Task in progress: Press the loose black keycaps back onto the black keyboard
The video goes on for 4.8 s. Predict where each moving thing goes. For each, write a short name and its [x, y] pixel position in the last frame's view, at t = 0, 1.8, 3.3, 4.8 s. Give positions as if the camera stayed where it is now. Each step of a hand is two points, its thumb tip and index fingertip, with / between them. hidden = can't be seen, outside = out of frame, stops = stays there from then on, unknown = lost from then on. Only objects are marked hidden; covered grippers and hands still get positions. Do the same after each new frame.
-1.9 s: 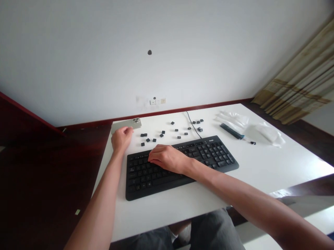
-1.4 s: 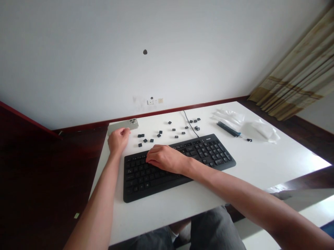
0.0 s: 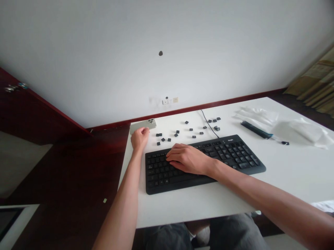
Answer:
left hand: [148, 129]/[149, 134] [140, 136]/[142, 140] [173, 185]/[160, 159] [168, 169]/[161, 156]
right hand: [171, 162]/[168, 164] [271, 155]/[264, 154] [255, 156]/[255, 155] [253, 158]/[253, 157]

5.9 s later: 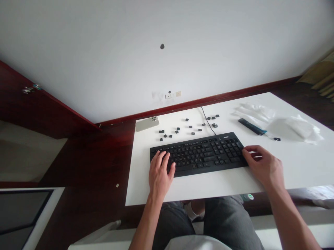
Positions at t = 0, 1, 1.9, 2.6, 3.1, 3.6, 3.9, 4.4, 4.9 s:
left hand: [172, 163]/[170, 153] [174, 176]/[167, 158] [291, 242]/[283, 236] [123, 130]/[127, 129] [136, 128]/[138, 131] [142, 128]/[142, 132] stops
right hand: [243, 152]/[244, 151] [246, 155]/[245, 152] [243, 150]/[242, 151] [231, 113]/[228, 115] [219, 122]/[219, 122] [217, 125]/[218, 125] [216, 125]/[218, 126] [221, 124]/[223, 127] [220, 127]/[220, 126]

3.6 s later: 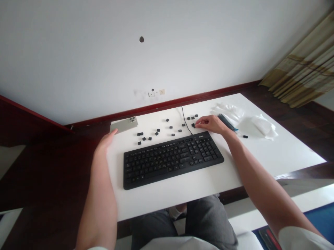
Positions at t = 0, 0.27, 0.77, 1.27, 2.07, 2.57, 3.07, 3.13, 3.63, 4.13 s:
black keycap: [195, 126] [194, 127] [198, 127] [198, 126] [199, 122] [180, 154] [177, 162] stops
right hand: [195, 125]/[197, 125] [195, 125]/[197, 126] [199, 124]/[201, 127] [198, 127]/[198, 126] [198, 123]/[199, 117] [184, 159]/[182, 154] [179, 164]/[176, 164] stops

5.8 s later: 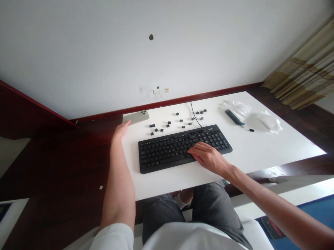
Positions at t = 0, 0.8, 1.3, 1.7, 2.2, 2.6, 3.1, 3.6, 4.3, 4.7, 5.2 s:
black keycap: [201, 112] [201, 112] [201, 112] [201, 112] [201, 112] [201, 112] [205, 111] [205, 117] [200, 124] [206, 122] [206, 118]
right hand: [193, 153]/[188, 154] [222, 139]/[220, 137] [222, 139]/[220, 137] [217, 117]/[215, 117] [209, 112]/[208, 112] [206, 112]/[203, 111] [207, 112]/[206, 112] [211, 113]/[213, 114] [202, 124]/[201, 124] [206, 120]/[205, 121] [208, 118]/[207, 119]

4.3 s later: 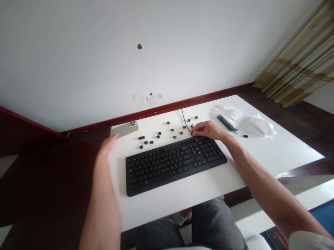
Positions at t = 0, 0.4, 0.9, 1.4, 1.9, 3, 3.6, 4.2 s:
black keycap: [192, 133] [198, 130] [198, 126] stops
black keycap: [196, 117] [196, 117] [196, 117] [196, 117] [197, 118] [185, 140] [180, 149] [178, 151]
right hand: [193, 133]/[193, 133] [197, 128]/[197, 129] [199, 126]/[199, 126] [201, 121]/[200, 121] [199, 119]/[196, 118] [188, 140]/[187, 137] [182, 151]/[180, 153] [180, 151]/[179, 155]

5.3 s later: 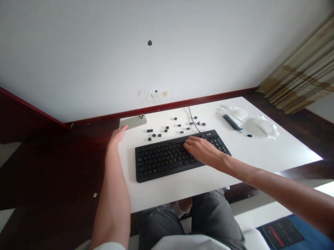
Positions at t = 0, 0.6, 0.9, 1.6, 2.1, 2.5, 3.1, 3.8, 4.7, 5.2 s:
black keycap: [196, 117] [196, 117] [196, 117] [199, 118] [184, 141] [182, 143] [184, 142] [183, 141] stops
right hand: [190, 147]/[189, 152] [194, 141]/[188, 142] [205, 114]/[198, 114] [201, 119]/[199, 119] [186, 144]/[186, 142] [184, 145]/[182, 141] [186, 142]/[183, 142] [186, 143]/[183, 139] stops

